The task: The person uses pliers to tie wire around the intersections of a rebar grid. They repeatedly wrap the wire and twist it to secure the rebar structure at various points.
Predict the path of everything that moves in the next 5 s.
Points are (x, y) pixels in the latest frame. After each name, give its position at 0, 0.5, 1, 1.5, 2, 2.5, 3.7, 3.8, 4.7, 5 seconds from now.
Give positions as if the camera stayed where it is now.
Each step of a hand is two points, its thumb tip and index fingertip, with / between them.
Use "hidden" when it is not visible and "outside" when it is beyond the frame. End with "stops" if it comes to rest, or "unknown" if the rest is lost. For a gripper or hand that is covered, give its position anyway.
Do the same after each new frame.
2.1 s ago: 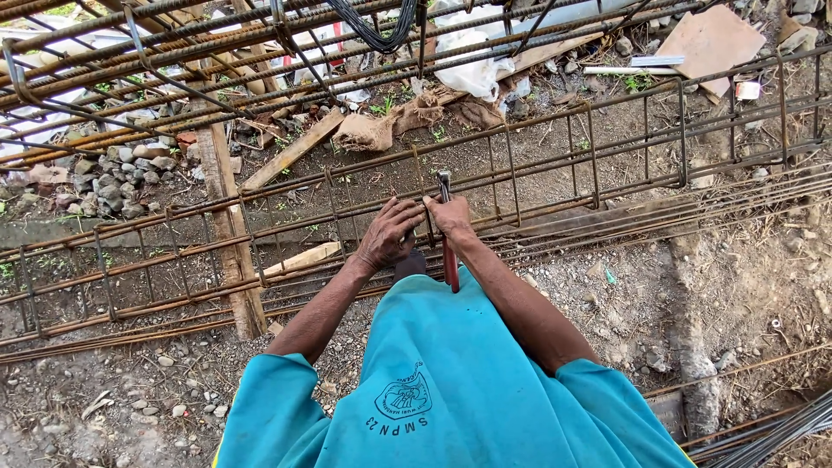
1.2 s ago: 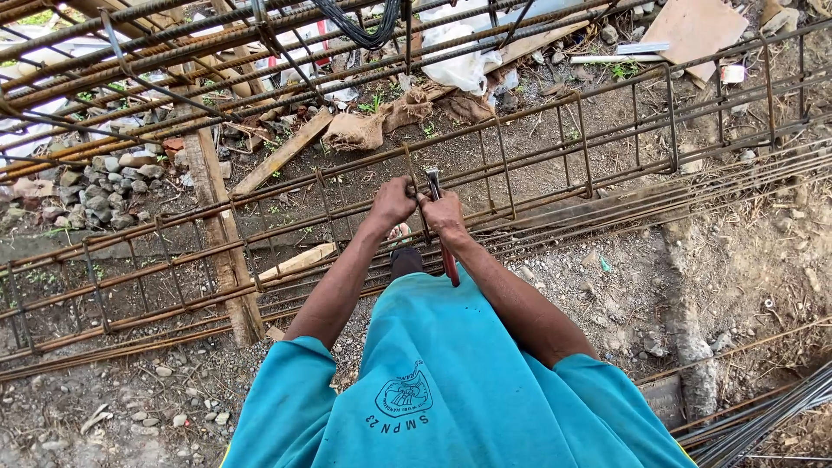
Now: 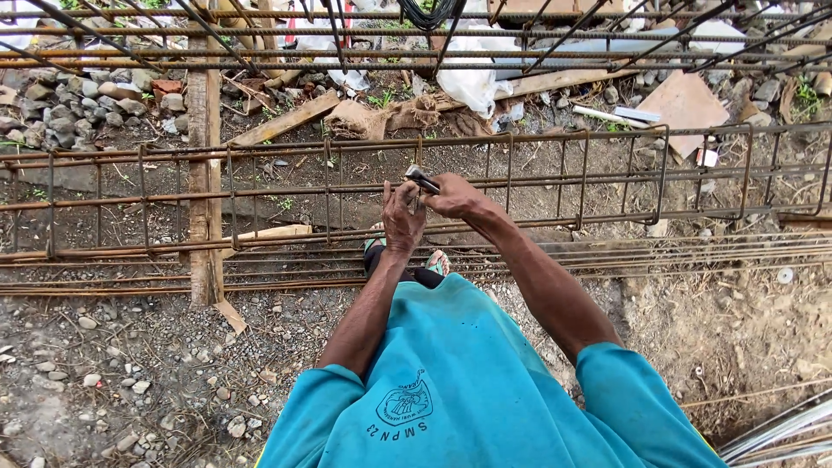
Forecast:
red-handled pliers: (458, 202) (464, 187) (458, 209) (484, 194) (478, 162) (481, 173) (475, 187) (476, 182) (483, 189) (483, 191)
left hand: (425, 196)/(416, 186) (420, 194)/(414, 187) (428, 199)/(423, 187) (405, 183)/(409, 187) (406, 179)/(412, 185) (421, 177)/(423, 176) (478, 196)/(472, 158) (476, 191)/(468, 160) (491, 191)/(493, 164) (487, 193)/(488, 181)
right hand: (425, 204)/(429, 206) (436, 187)/(434, 179) (431, 185)/(432, 194) (492, 210)/(474, 178) (484, 173)/(475, 164) (475, 183)/(480, 173) (499, 197)/(511, 194) (483, 193)/(505, 195) (518, 206)/(513, 170) (507, 210)/(522, 193)

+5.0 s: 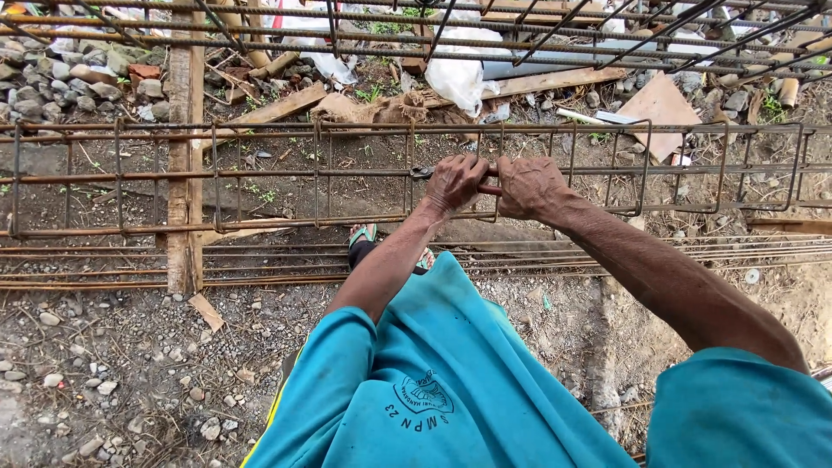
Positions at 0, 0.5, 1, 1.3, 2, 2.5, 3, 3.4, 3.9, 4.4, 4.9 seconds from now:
red-handled pliers: (476, 179) (483, 203) (465, 226) (461, 226) (430, 233) (465, 226) (479, 242) (477, 239) (525, 253) (517, 231) (468, 272)
thin piece of tie wire: hidden hidden hidden hidden hidden hidden (461, 225) (462, 206) (457, 228) (458, 232) (425, 218)
left hand: (479, 183)/(480, 170) (488, 209)/(490, 203) (463, 199)/(456, 189) (458, 197)/(465, 205) (420, 195)/(422, 203) (462, 193)/(465, 201) (462, 206)/(465, 205) (464, 205)/(470, 210) (434, 194)/(442, 199) (422, 180)/(433, 185) (401, 173)/(412, 177)
right hand: (500, 196)/(514, 181) (509, 227)/(519, 216) (478, 257)/(487, 244) (471, 261)/(470, 234) (562, 270)/(548, 256) (461, 244)/(477, 200) (500, 215)/(489, 198) (487, 211)/(466, 209) (504, 220)/(486, 229) (489, 220)/(482, 227) (434, 260)/(430, 262)

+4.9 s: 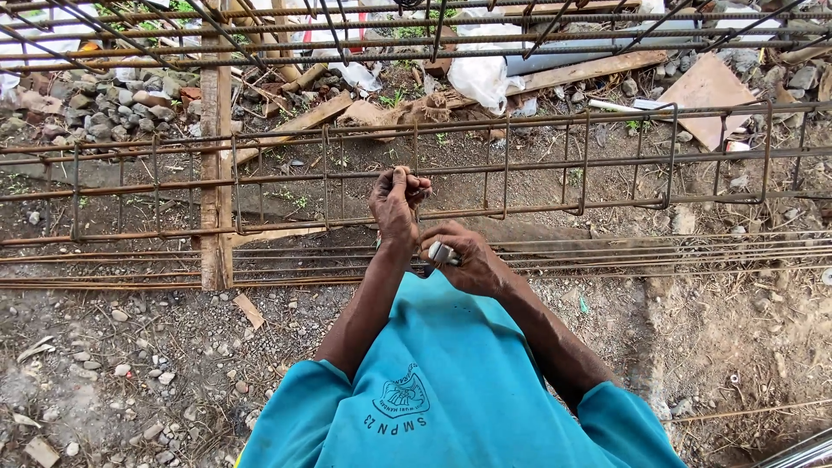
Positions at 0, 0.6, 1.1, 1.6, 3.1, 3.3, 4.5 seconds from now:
red-handled pliers: (458, 263) (473, 227) (481, 211) (441, 178) (435, 173) stops
thin piece of tie wire: (417, 211) (437, 190) (397, 139) (424, 130) (414, 123) (413, 124) (411, 131)
left hand: (396, 167)/(407, 171) (431, 156)/(438, 164) (391, 128)/(397, 129) (423, 121)/(419, 132) (401, 114)/(395, 111) (407, 108)/(400, 102) (403, 133)/(400, 132)
right hand: (422, 251)/(420, 254) (447, 210)/(453, 226) (466, 181)/(460, 183) (429, 141)/(429, 140) (422, 133)/(423, 138) (422, 139)/(423, 142) (417, 129)/(423, 140)

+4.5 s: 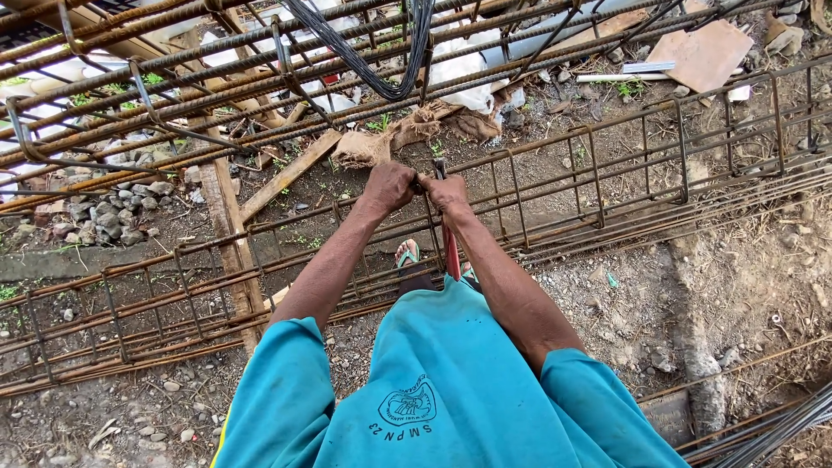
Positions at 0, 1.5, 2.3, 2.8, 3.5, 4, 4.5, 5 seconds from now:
red-handled pliers: (447, 218) (459, 222) (478, 200) (489, 169) (492, 191) (497, 228) (502, 164) (476, 147)
thin piece of tie wire: (419, 182) (417, 179) (430, 180) (429, 166) (436, 176) (425, 176) stops
left hand: (411, 187)/(407, 185) (416, 168)/(413, 166) (429, 185)/(423, 173) (428, 182)/(426, 174) (423, 173)/(427, 174) (415, 171)/(420, 173) stops
right hand: (424, 179)/(432, 187) (429, 188)/(431, 189) (443, 184)/(446, 186) (446, 167)/(449, 165) (455, 151)/(458, 159) (481, 228)/(480, 218) (500, 176)/(491, 170) (469, 165)/(463, 154)

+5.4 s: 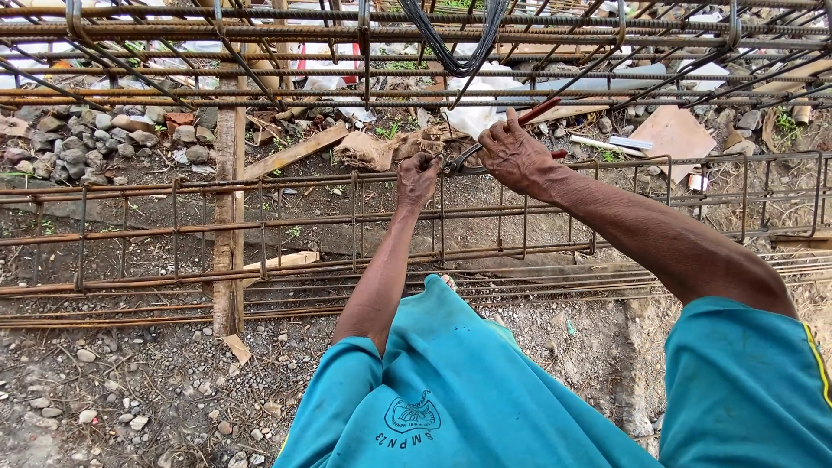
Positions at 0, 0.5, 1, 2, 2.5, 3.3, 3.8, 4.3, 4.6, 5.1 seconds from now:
red-handled pliers: (503, 143) (505, 146) (502, 147) (501, 204) (498, 184) (502, 179) (508, 178) (509, 175) (510, 172) (508, 164)
left hand: (440, 158)/(439, 164) (439, 159)/(437, 164) (444, 158)/(442, 162) (505, 189)/(493, 177) (489, 176)/(485, 177) (498, 175)/(503, 163) (510, 174)/(505, 169) (504, 186)/(507, 159) (502, 176)/(503, 166) (507, 171)/(509, 142)
right hand: (498, 157)/(492, 150) (504, 161)/(497, 153) (499, 160)/(491, 156) (481, 205)/(488, 207) (504, 195)/(488, 159) (504, 213)/(494, 155) (516, 188)/(527, 201) (531, 191)/(538, 190) (518, 184)/(536, 190) (530, 170)/(540, 162)

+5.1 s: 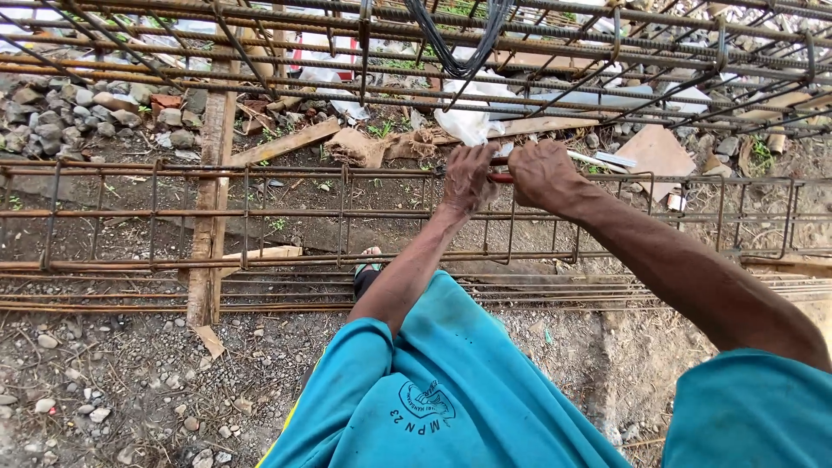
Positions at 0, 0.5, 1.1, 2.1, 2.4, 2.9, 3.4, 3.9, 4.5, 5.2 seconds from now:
red-handled pliers: (497, 170) (495, 175) (500, 174) (501, 320) (506, 332) (528, 340) (539, 325) (548, 361) (564, 346) (562, 348)
thin piece of tie wire: hidden hidden hidden hidden hidden hidden (550, 303) (496, 323) (531, 319) (505, 257)
left hand: (495, 177)/(498, 148) (497, 182)/(490, 155) (503, 173)/(497, 166) (498, 318)/(474, 325) (494, 335)/(472, 329) (513, 329)/(502, 334) (521, 316)/(509, 321) (493, 319)/(490, 325) (528, 323)/(532, 318) (517, 255)/(496, 261)
right hand: (517, 177)/(528, 170) (513, 205)/(495, 144) (520, 194)/(529, 176) (512, 328)/(523, 305) (568, 356)/(568, 351) (602, 358)/(600, 344) (542, 337)/(538, 317) (539, 353)/(528, 332) (544, 331)/(542, 338) (544, 330)/(540, 327)

